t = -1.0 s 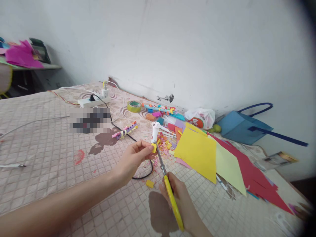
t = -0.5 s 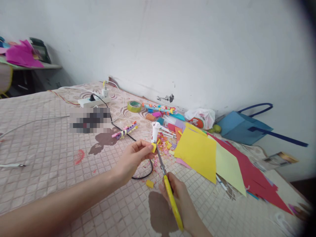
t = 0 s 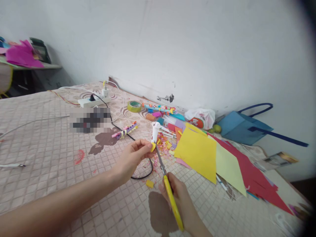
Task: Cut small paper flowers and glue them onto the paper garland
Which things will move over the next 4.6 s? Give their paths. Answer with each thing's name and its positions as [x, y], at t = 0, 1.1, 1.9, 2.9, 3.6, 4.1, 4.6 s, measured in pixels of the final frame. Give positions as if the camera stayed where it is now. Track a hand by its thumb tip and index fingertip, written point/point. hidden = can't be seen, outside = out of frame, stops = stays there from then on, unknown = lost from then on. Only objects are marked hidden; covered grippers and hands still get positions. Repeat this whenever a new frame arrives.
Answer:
yellow and red scissors: [166, 180] [168, 180] [183, 169] [180, 169] [182, 169] [183, 169] [178, 172]
small yellow paper piece: [153, 147] [152, 148] [161, 165] [164, 174] [163, 170] [164, 170] [160, 158]
left hand: [153, 145]/[152, 148] [154, 145]/[151, 149] [165, 165]/[161, 165] [167, 177]/[162, 177] [167, 169]/[161, 171] [166, 171]/[161, 173] [162, 157]/[157, 161]
right hand: [158, 183]/[166, 190] [160, 181]/[166, 190] [170, 173]/[170, 175] [167, 174]/[170, 175] [169, 173]/[170, 174] [169, 172]/[170, 174] [166, 175]/[166, 180]

